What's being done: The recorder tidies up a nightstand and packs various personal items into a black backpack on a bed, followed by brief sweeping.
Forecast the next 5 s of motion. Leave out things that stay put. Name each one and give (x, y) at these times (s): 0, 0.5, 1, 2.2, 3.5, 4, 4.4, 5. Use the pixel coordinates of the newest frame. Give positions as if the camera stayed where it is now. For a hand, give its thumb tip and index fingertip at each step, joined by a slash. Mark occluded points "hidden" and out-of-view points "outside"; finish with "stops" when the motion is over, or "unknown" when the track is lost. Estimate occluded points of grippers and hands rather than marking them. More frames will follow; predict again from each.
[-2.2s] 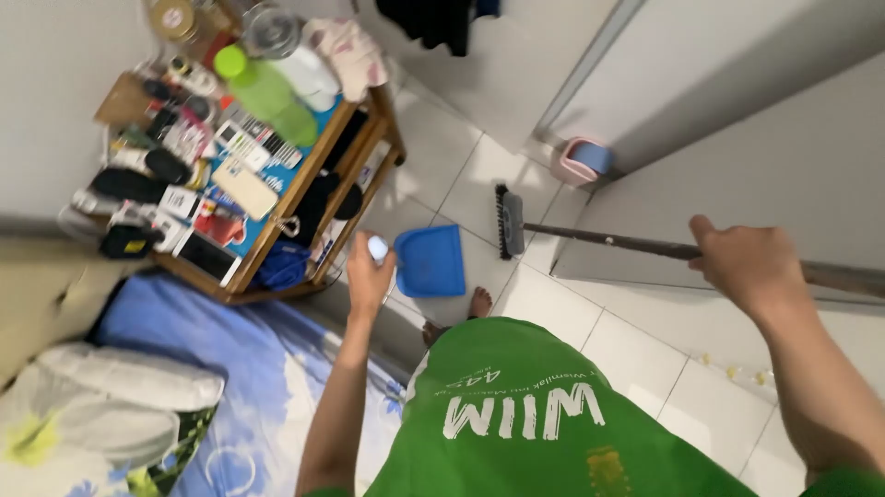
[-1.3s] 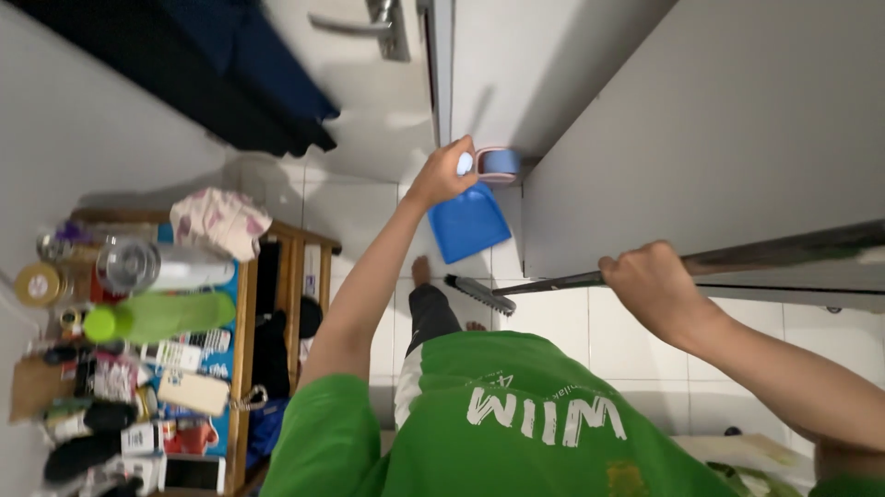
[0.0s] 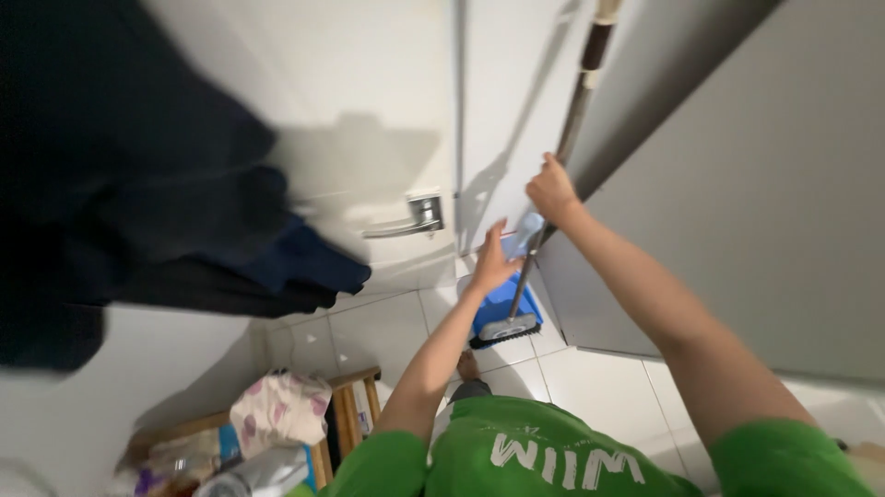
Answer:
broom with grey head: (509, 326) (522, 340) (531, 330) (517, 333) stops
left hand: (523, 258)/(504, 218) outside outside outside outside outside outside outside
right hand: (542, 195)/(548, 197) (569, 166)/(567, 169) (545, 224)/(538, 217) outside outside outside outside outside

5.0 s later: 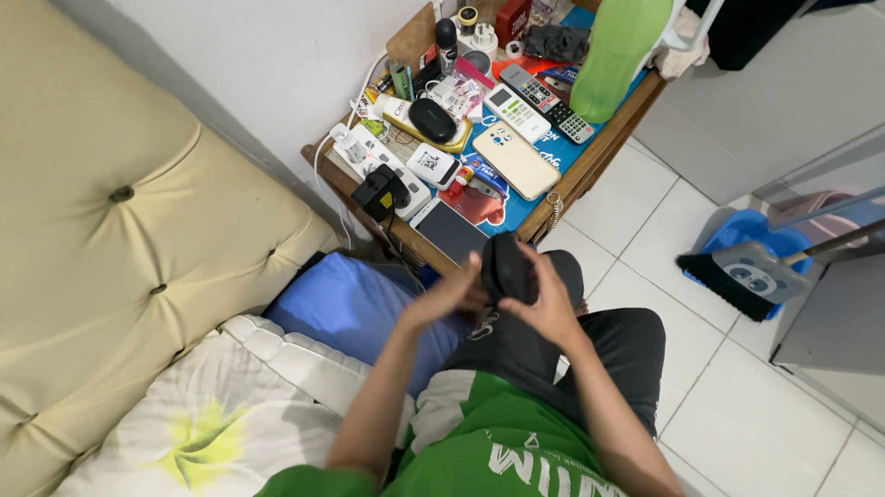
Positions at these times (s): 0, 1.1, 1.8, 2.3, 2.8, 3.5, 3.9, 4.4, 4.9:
black zippered pouch: (507, 271) (501, 212) (488, 205) stops
black oval earbud case: (433, 119) (474, 166) (526, 243) (530, 243) (529, 246) (531, 251) (538, 252) (539, 257) (541, 266)
left hand: (470, 257)/(488, 263) (504, 177)/(459, 153) (513, 245)/(505, 219) (526, 255)/(515, 217) (527, 265)/(511, 224) (526, 262)/(509, 229) (519, 258)/(515, 225) (512, 262)/(517, 233) (540, 277)/(529, 249)
right hand: (497, 310)/(518, 247) (498, 234)/(526, 190) (517, 275)/(544, 234) (531, 265)/(547, 228) (532, 268)/(541, 229) (551, 257)/(549, 229) (564, 250)/(556, 225) (570, 257)/(564, 229) (544, 286)/(556, 250)

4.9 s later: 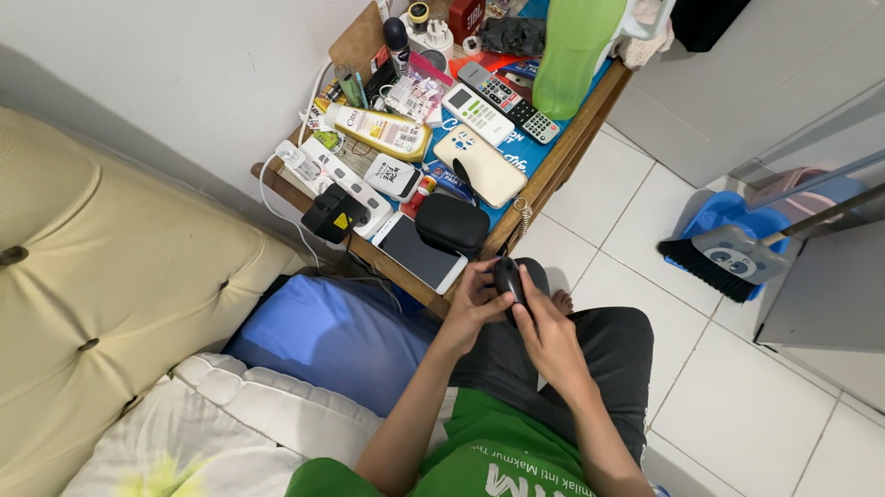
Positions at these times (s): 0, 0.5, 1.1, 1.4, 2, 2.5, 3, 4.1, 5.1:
black zippered pouch: (452, 224) (462, 227) (469, 215) (476, 249) (473, 250) (490, 254) (485, 266) (488, 325) (488, 309)
black oval earbud case: (509, 286) (538, 300) (545, 284) (528, 273) (533, 294) (520, 276) (499, 283) hidden hidden
left hand: (510, 295)/(499, 264) (447, 255)/(460, 187) (472, 222)/(449, 207) (486, 258)/(455, 248) (481, 254)/(441, 225) (491, 269)/(459, 238) (466, 269)/(449, 253) (482, 302)/(487, 279) (485, 285)/(476, 270)
right hand: (514, 307)/(524, 267) (538, 323)/(550, 285) (545, 301)/(556, 278) (529, 291)/(555, 276) (536, 306)/(572, 289) (514, 293)/(543, 277) (514, 306)/(524, 277) (516, 293)/(497, 271) (519, 287)/(525, 286)

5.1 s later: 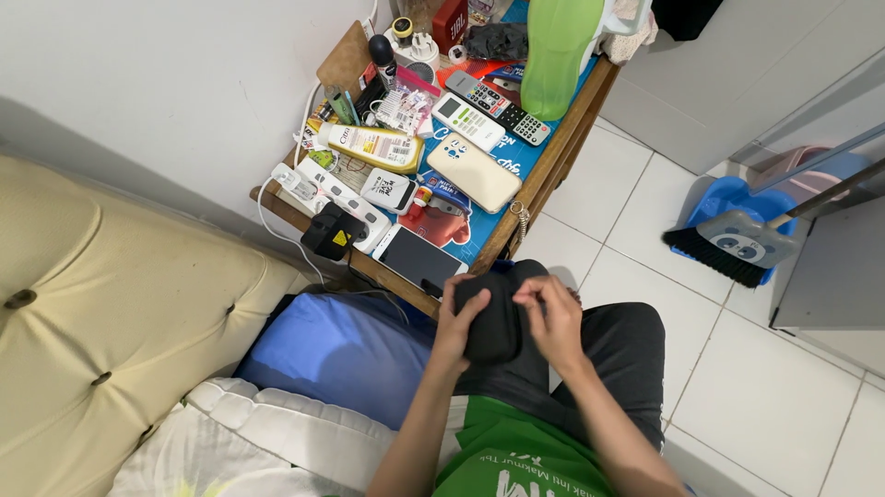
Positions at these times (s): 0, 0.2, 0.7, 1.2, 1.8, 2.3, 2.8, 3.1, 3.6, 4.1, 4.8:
black zippered pouch: (488, 318) (463, 291) (497, 279) (471, 270) (524, 247) (536, 257) (537, 268) (551, 270) (561, 269) (491, 220) (462, 213)
yellow and white lotion bottle: (373, 146) (373, 146) (373, 146) (373, 146) (385, 155) (356, 143) (311, 116) (315, 119) (400, 110) (399, 112) (379, 170)
left hand: (484, 294)/(475, 280) (448, 270)/(442, 264) (467, 276)/(452, 270) (457, 273)/(437, 277) (384, 132)/(344, 149) (345, 138)/(333, 148) (312, 124)/(285, 116) (328, 128)/(307, 125) (402, 129)/(385, 109) (406, 137)/(395, 122) (391, 179)/(379, 170)
right hand: (518, 294)/(524, 293) (504, 312)/(508, 308) (500, 320)/(509, 316) (519, 284)/(538, 250) (542, 258)/(552, 238) (553, 268)/(564, 245) (554, 280)/(563, 259) (566, 281)/(578, 261) (575, 281)/(588, 262) (496, 234)/(517, 207) (469, 213)/(478, 185)

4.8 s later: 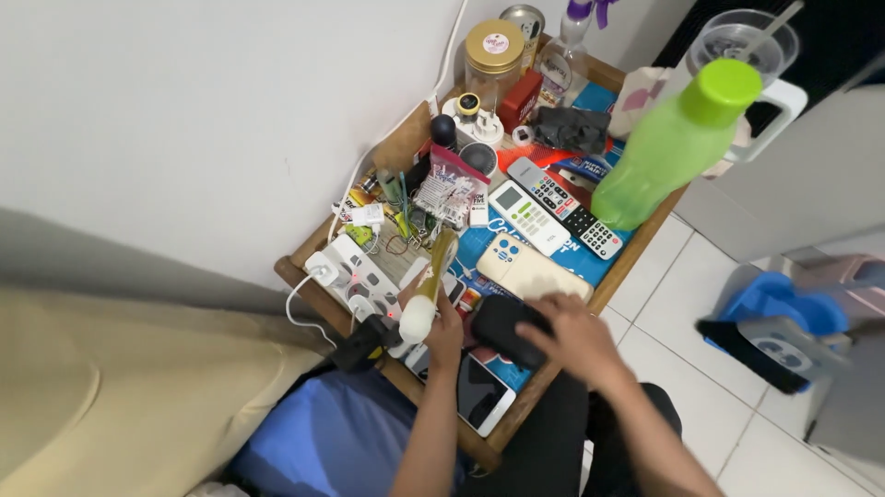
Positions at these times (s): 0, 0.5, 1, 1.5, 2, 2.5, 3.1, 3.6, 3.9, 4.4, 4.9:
yellow and white lotion bottle: (430, 283) (444, 283) (443, 283) (446, 282) (449, 281) (447, 281) (441, 291) (451, 289) (450, 284) (452, 282) (444, 286)
pink zip bag of cotton swabs: (451, 188) (447, 190) (433, 222) (433, 222) (433, 222) (433, 222) (436, 128) (507, 37) stops
small white handheld fan: (477, 162) (477, 162) (478, 170) (510, 140) (492, 143) (484, 136) (482, 132) stops
grey and black TV remote: (564, 208) (564, 208) (564, 208) (564, 208) (564, 208) (564, 208) (564, 208) (564, 208) (572, 199) (549, 200) (544, 192)
white AC remote: (528, 218) (528, 218) (528, 218) (528, 218) (528, 218) (528, 218) (528, 218) (528, 218) (528, 218) (528, 218) (510, 203)
left hand: (438, 282)/(426, 271) (450, 290)/(435, 270) (450, 290)/(435, 272) (453, 287)/(436, 269) (459, 287)/(440, 271) (455, 290)/(438, 272) (452, 294)/(434, 281) (458, 290)/(440, 280) (455, 289)/(442, 271) (455, 291)/(440, 273) (449, 287)/(437, 273)
right hand: (520, 329)/(531, 293) (453, 191)/(486, 170) (461, 194)/(497, 186) (504, 158)/(510, 166) (483, 166)/(497, 152) (478, 164)/(501, 149) (481, 127)/(488, 125) (527, 39)/(541, 54) (524, 185)/(536, 161) (514, 193)/(510, 169) (481, 228)/(479, 210)

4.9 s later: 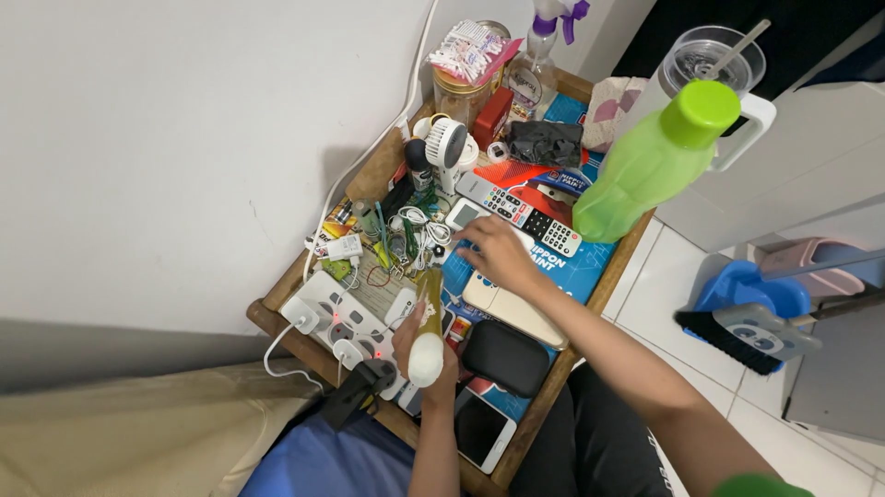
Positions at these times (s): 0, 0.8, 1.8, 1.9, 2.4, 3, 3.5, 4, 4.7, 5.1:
black zippered pouch: (505, 358) (505, 358) (505, 358) (508, 358) (505, 341) (411, 252) (413, 255) (413, 266) stops
yellow and white lotion bottle: (427, 327) (454, 333) (673, 431) (670, 445) (727, 477) (736, 490) (719, 484) (647, 447) (518, 396) (516, 398)
left hand: (432, 324)/(418, 312) (464, 327)/(439, 320) (508, 415)/(514, 369) (522, 399)/(519, 345) (496, 361)/(506, 308) (415, 248)/(429, 229) (418, 250)/(434, 225) (540, 428)/(536, 387) outside/(453, 489) (460, 482)/(457, 471)
right hand: (460, 254)/(455, 237) (469, 343)/(436, 312) (663, 364)/(641, 394) (658, 376)/(635, 397) (725, 405)/(694, 422) (734, 417)/(702, 434) (715, 414)/(686, 431) (659, 392)/(631, 397) (507, 372)/(502, 352) (502, 376)/(496, 356)

